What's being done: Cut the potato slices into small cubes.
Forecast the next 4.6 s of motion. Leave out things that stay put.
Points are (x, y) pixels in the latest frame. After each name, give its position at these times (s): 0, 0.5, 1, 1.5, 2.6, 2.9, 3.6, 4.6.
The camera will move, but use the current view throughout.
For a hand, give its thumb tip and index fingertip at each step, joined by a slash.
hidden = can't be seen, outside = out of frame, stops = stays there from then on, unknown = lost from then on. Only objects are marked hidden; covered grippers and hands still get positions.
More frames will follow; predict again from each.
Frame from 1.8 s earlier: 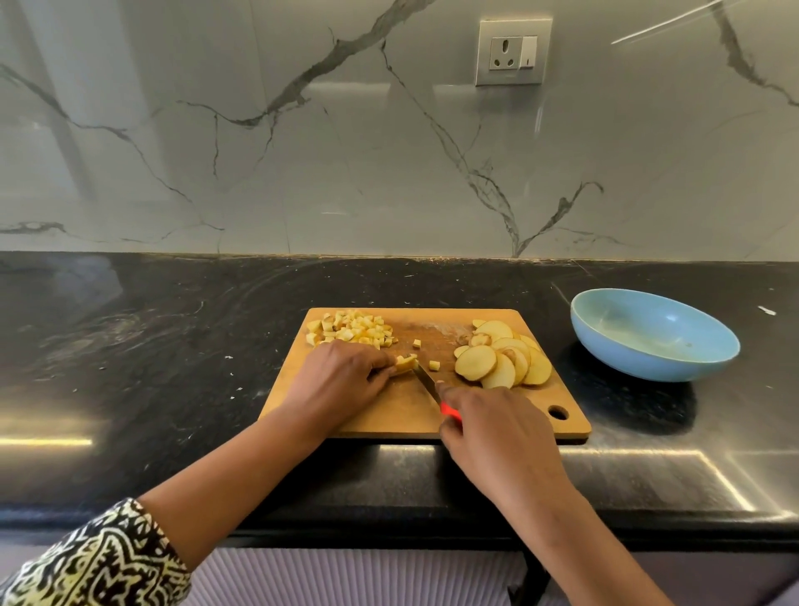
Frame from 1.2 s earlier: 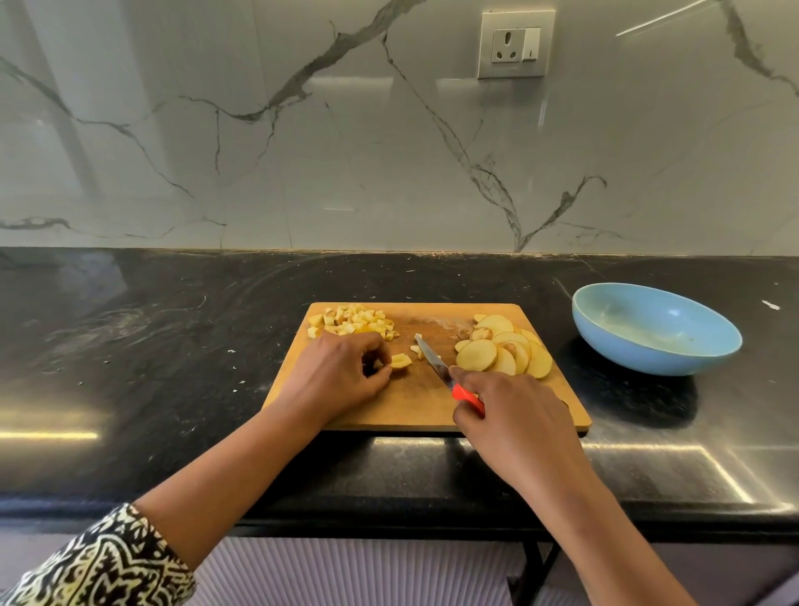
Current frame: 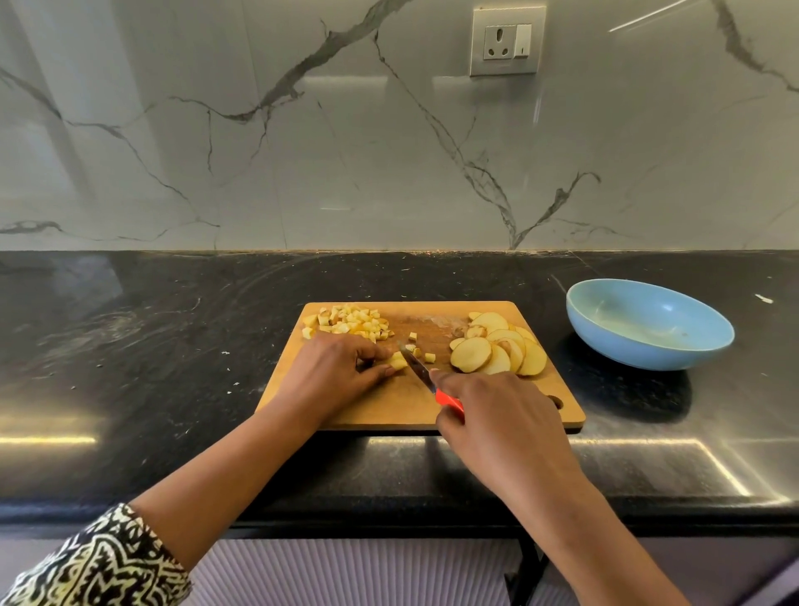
red-handled knife: (434, 390) (422, 390) (419, 390) (423, 386) (419, 389) (409, 393) (416, 412) (410, 395)
left hand: (394, 365)/(391, 343) (394, 365)/(391, 351) (394, 362)/(388, 354) (384, 366)/(384, 350) (384, 368)/(381, 352) (380, 363)/(377, 352) (381, 360)/(377, 351) (392, 362)/(389, 356)
right hand: (430, 381)/(415, 337) (418, 377)/(404, 360) (415, 377)/(401, 357) (416, 378)/(402, 333) (412, 384)/(401, 351) (403, 387)/(391, 339) (410, 408)/(395, 374) (412, 403)/(397, 376)

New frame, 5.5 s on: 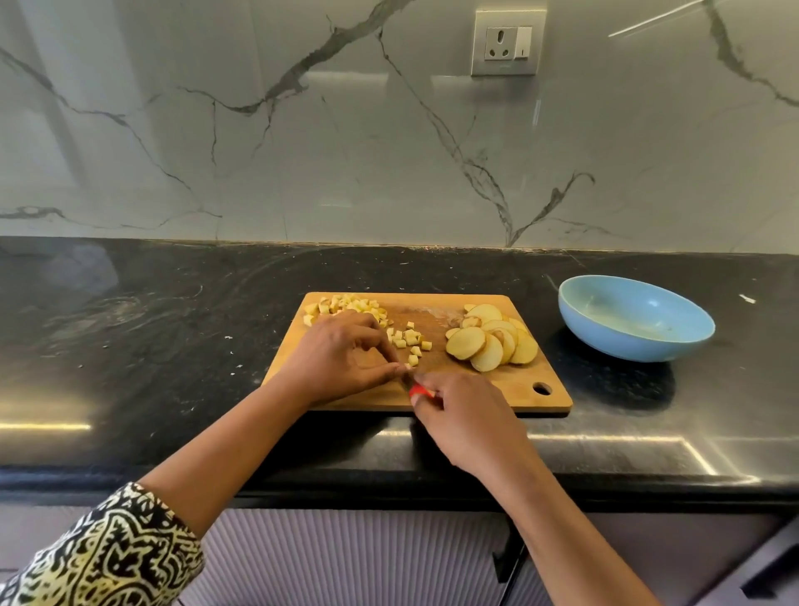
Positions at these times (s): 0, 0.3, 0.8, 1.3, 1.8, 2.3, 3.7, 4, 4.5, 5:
red-handled knife: (413, 385) (420, 367) (433, 348) (465, 328) (470, 328) (471, 328) (517, 324) (518, 325) (464, 342) (459, 358)
bunch of potato strips: (408, 344) (408, 344) (408, 344) (408, 344) (390, 328) (373, 313) hidden hidden hidden hidden
round potato slice: (466, 342) (466, 342) (466, 342) (466, 342) (466, 342) (466, 342) (466, 342) (471, 339) (409, 347) (407, 339)
left hand: (407, 367)/(396, 363) (396, 353)/(398, 333) (347, 311)/(357, 297) (379, 310)/(381, 294) (411, 335)/(420, 327) (388, 325)/(396, 305) (427, 318)/(423, 308) (471, 352)/(476, 319) (394, 333)/(392, 322) (404, 349)/(406, 324)
right hand: (410, 381)/(403, 358) (419, 362)/(414, 341) (433, 351)/(430, 323) (465, 334)/(467, 305) (467, 335)/(469, 304) (469, 335)/(471, 304) (514, 327)/(519, 300) (514, 331)/(519, 303) (465, 351)/(462, 314) (464, 354)/(452, 315)

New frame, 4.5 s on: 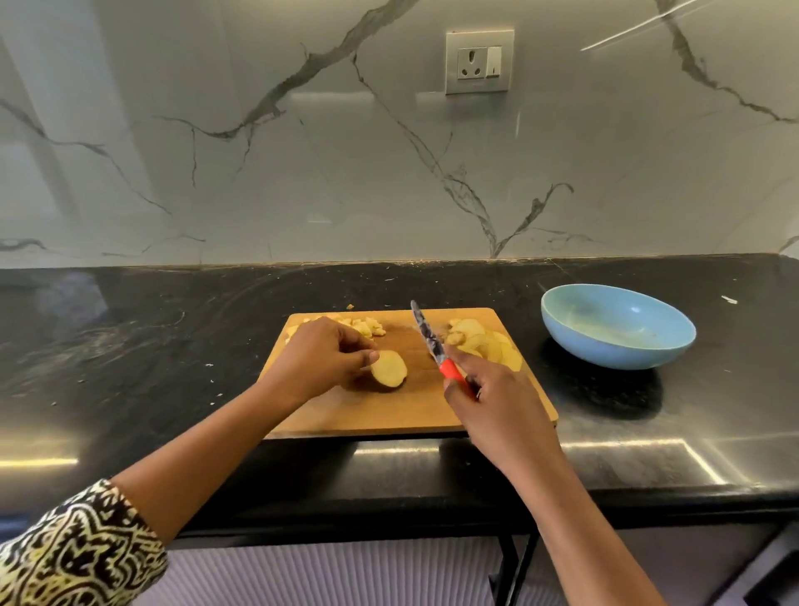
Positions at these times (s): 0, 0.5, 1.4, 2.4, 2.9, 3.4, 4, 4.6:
red-handled knife: (444, 361) (440, 378) (431, 375) (429, 382) (427, 396) (429, 387) (396, 374) (432, 420)
left hand: (375, 354)/(374, 342) (386, 370)/(388, 344) (393, 372)/(400, 355) (384, 377)/(394, 362) (380, 382)/(393, 370) (371, 394)/(389, 361) (373, 390)/(389, 367) (371, 385)/(389, 367)
right hand: (445, 370)/(441, 332) (445, 374)/(431, 334) (429, 371)/(416, 354) (427, 376)/(407, 349) (431, 395)/(413, 383) (427, 385)/(411, 361) (395, 378)/(390, 370) (429, 406)/(407, 373)

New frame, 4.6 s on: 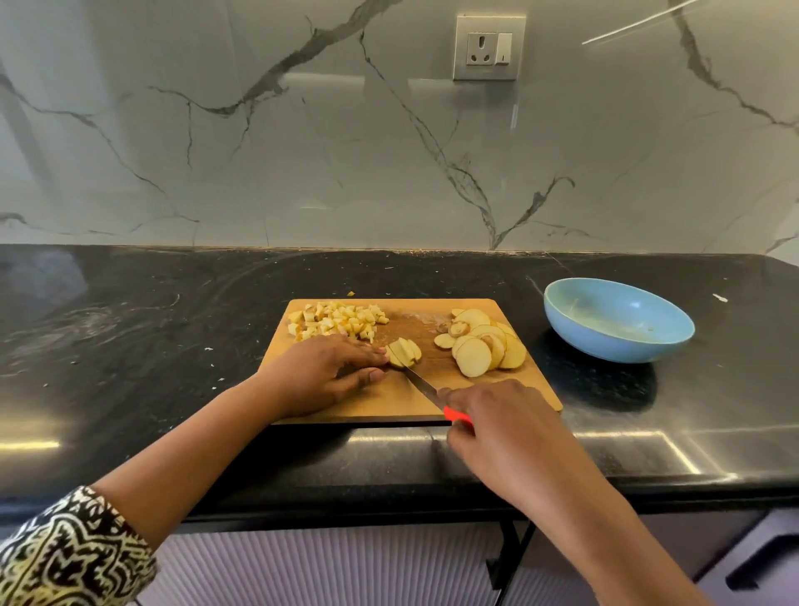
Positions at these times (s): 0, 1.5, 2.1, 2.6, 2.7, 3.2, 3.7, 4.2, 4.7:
red-handled knife: (444, 407) (447, 375) (444, 380) (447, 377) (446, 378) (434, 377) (439, 379) (433, 379) (431, 378)
left hand: (378, 372)/(395, 354) (416, 358)/(400, 338) (403, 344)/(401, 335) (404, 352)/(400, 334) (404, 351)/(400, 335) (404, 349)/(400, 336) (405, 349)/(396, 330) (399, 341)/(393, 336) (401, 343)/(394, 338)
right hand: (442, 394)/(419, 361) (446, 365)/(435, 331) (443, 373)/(432, 337) (443, 370)/(434, 334) (443, 371)/(434, 330) (424, 371)/(416, 334) (437, 375)/(425, 335) (426, 374)/(418, 333) (423, 371)/(416, 327)

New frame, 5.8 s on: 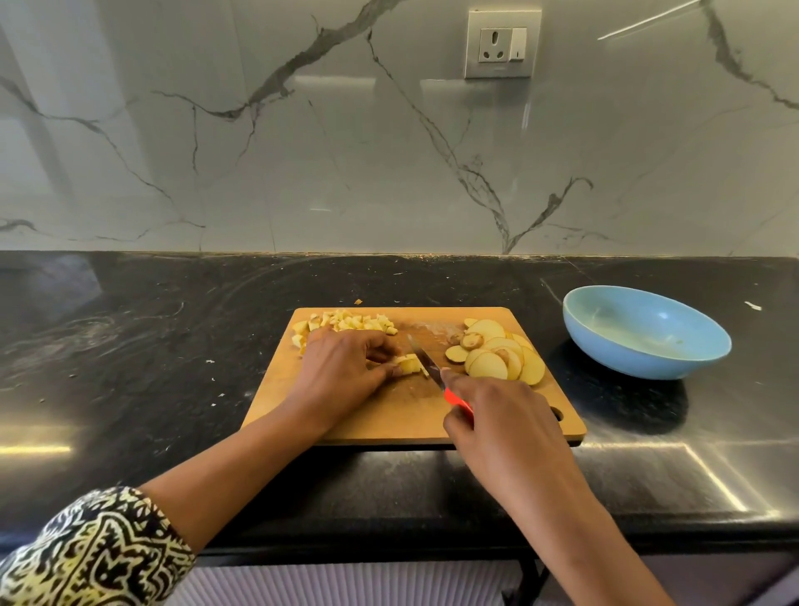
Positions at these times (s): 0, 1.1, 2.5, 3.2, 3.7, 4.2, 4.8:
red-handled knife: (444, 390) (444, 414) (455, 381) (477, 360) (518, 348) stops
round potato slice: (406, 365) (409, 366) (409, 367) (378, 353) (396, 348) hidden hidden
left hand: (408, 362)/(402, 345) (402, 367)/(396, 334) (374, 350)/(382, 331) (392, 329)/(397, 320) (399, 326)/(403, 314) (458, 337)/(462, 328) (462, 341)/(465, 332)
right hand: (440, 383)/(429, 333) (433, 408)/(423, 355) (457, 382)/(447, 337) (477, 370)/(478, 331) (517, 356)/(517, 324) stops

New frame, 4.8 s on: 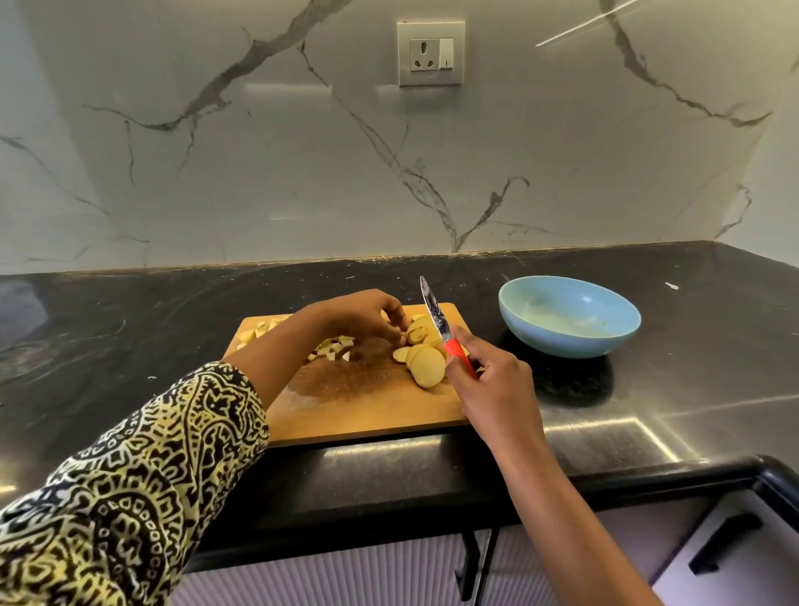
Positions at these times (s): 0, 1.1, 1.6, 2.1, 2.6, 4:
red-handled knife: (451, 341) (400, 391) (398, 396) (390, 389) (413, 410) (411, 405)
small potato end piece: (401, 336) (352, 381) (345, 376) (343, 374) (346, 379) (352, 375)
left hand: (406, 337)/(410, 329) (346, 382)/(359, 368) (334, 383)/(357, 369) (327, 387)/(357, 374) (323, 389)/(357, 373) (345, 378)/(363, 362)
right hand: (446, 350)/(452, 315) (403, 396)/(384, 360) (398, 396)/(378, 364) (386, 394)/(369, 365) (414, 412)/(386, 380) (411, 413)/(392, 373)

